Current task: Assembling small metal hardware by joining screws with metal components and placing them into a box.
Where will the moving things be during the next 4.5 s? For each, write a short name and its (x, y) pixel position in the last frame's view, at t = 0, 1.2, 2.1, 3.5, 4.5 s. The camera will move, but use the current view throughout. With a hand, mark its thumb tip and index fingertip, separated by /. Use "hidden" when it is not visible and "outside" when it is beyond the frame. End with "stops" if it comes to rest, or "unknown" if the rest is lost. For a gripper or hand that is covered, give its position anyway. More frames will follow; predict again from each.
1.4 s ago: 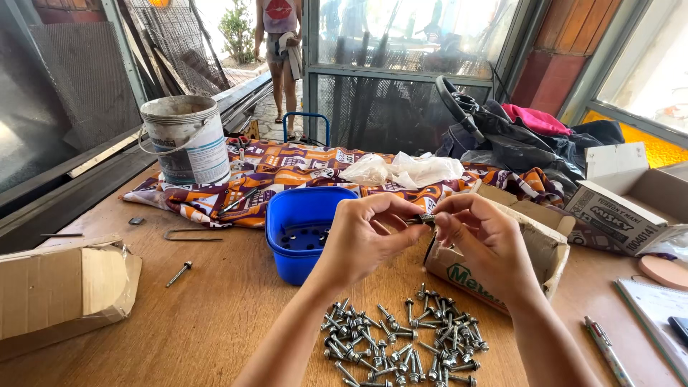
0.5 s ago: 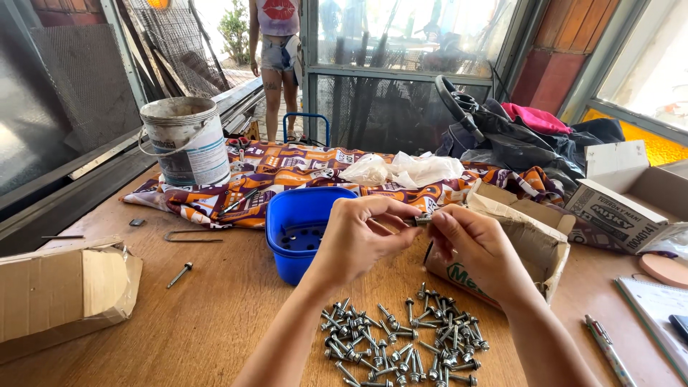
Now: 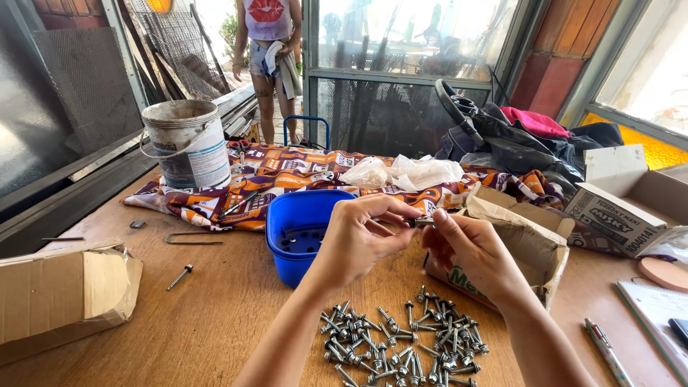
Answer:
left hand: (416, 235)/(421, 213) (341, 217)/(349, 208) (369, 229)/(365, 211) (404, 246)/(410, 229) (408, 252)/(406, 233)
right hand: (440, 216)/(420, 244) (413, 255)/(404, 253) (471, 272)/(467, 262) (454, 230)/(451, 220) (379, 322)/(398, 313)

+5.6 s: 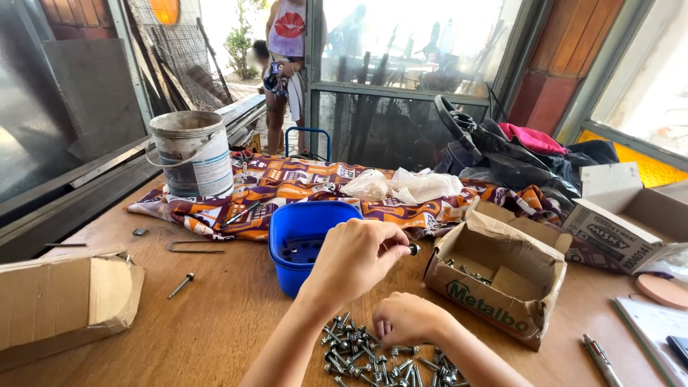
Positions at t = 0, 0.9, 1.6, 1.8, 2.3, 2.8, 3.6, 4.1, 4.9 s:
silver hex-head screw: hidden (433, 242) (441, 237) (444, 242) (447, 246) (448, 248) (444, 239) (441, 249) (440, 242)
left hand: (406, 251)/(403, 247) (426, 242)/(422, 236) (424, 240)/(428, 237) (427, 241)/(432, 241) (432, 243)/(438, 243) (434, 246)/(441, 245) (428, 244)/(430, 248) stops
right hand: (386, 343)/(384, 343) (431, 265)/(424, 224) (443, 245)/(444, 236) (453, 227)/(438, 253) (454, 233)/(450, 271) (457, 232)/(452, 261) (443, 254)/(442, 238) (450, 241)/(439, 266) (445, 259)/(444, 234)

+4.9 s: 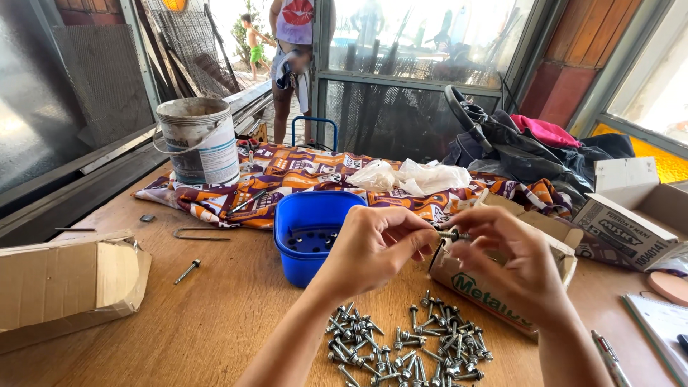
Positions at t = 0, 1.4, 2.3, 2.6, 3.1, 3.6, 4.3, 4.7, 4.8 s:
silver hex-head screw: (448, 233) (459, 238) (453, 242) (462, 236) (461, 231) (454, 242) (442, 233) stops
black rubber washer: hidden hidden hidden (452, 235) (457, 230) (447, 242) (439, 234) stops
left hand: (435, 238)/(438, 243) (442, 239)/(444, 241) (447, 244)/(450, 245) (443, 236)/(445, 241) (443, 236)/(446, 234) (452, 252)/(458, 233) (444, 244)/(451, 226) (443, 244)/(452, 227) (439, 241)/(452, 225)
right hand: (453, 252)/(452, 226) (455, 253)/(458, 232) (463, 236)/(456, 266) (453, 251)/(457, 230) (481, 225)/(459, 265) (470, 224)/(474, 270) (455, 243)/(442, 235) (458, 236)/(450, 251) (453, 243)/(438, 233)

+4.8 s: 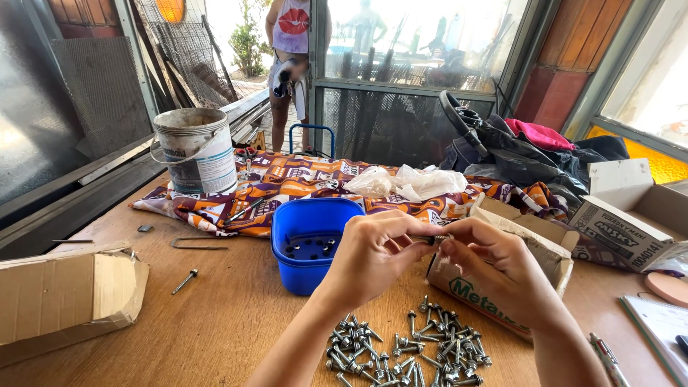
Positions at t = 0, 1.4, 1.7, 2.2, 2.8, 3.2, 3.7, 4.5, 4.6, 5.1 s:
silver hex-head screw: (432, 240) (437, 240) (433, 232) (439, 241) (442, 229) (443, 240) (449, 240) (443, 239) (437, 234) (444, 241)
right hand: (446, 248)/(432, 238) (454, 229)/(451, 269) (454, 233)/(440, 244) (457, 228)/(457, 273) (451, 239)/(452, 225) (458, 226)/(454, 262) (462, 223)/(456, 266) (457, 227)/(451, 265) (456, 228)/(449, 253) (460, 225)/(444, 260)

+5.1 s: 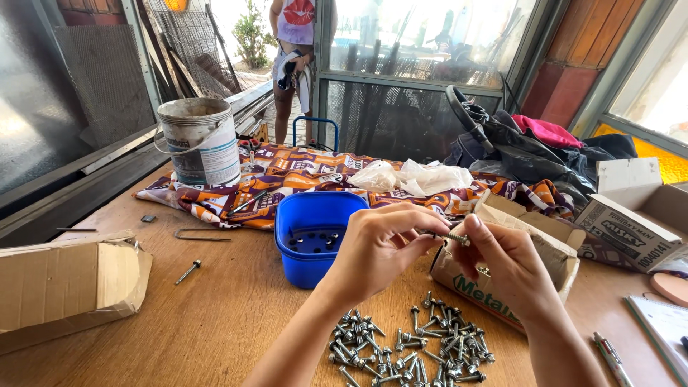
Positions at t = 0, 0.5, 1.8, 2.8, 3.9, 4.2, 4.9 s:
silver hex-head screw: (454, 238) (445, 232) (512, 223) hidden hidden hidden hidden
silver hex-head screw: (415, 317) (415, 317) (415, 317) (406, 308) (471, 247) (471, 242) (452, 245)
left hand: (441, 242)/(447, 234) (436, 234)/(449, 222) (349, 219)/(341, 214) (420, 238)/(424, 221) (451, 251)/(432, 269) (446, 243)/(435, 265) (440, 246)/(428, 262)
right hand: (471, 221)/(453, 257) (461, 226)/(446, 256) (505, 224)/(506, 224) (399, 294)/(398, 293) (479, 230)/(480, 276) (462, 257)/(460, 239) (469, 233)/(466, 272)

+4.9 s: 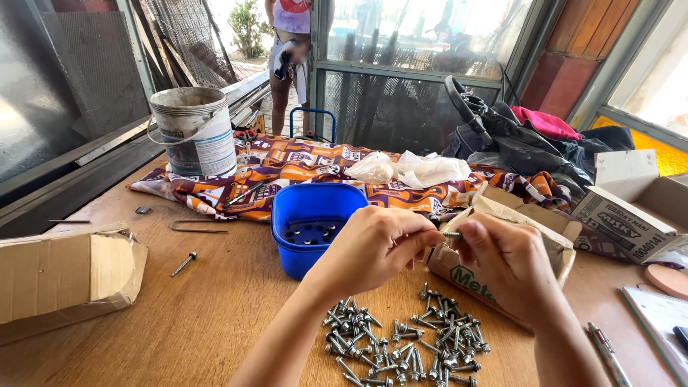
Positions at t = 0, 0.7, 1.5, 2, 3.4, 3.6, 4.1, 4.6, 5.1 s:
left hand: (438, 237)/(426, 253) (445, 239)/(437, 252) (447, 240)/(425, 254) (453, 249)/(438, 256) (439, 246)/(427, 261) (433, 247)/(438, 251) (451, 253)/(463, 227) (448, 245)/(450, 223) (446, 245)/(452, 230)
right hand: (467, 224)/(464, 263) (454, 251)/(456, 230) (462, 235)/(455, 230) (466, 223)/(475, 267) (451, 243)/(444, 264) (464, 230)/(447, 269) (463, 226)/(454, 266) (460, 223)/(461, 261) (461, 223)/(455, 261)

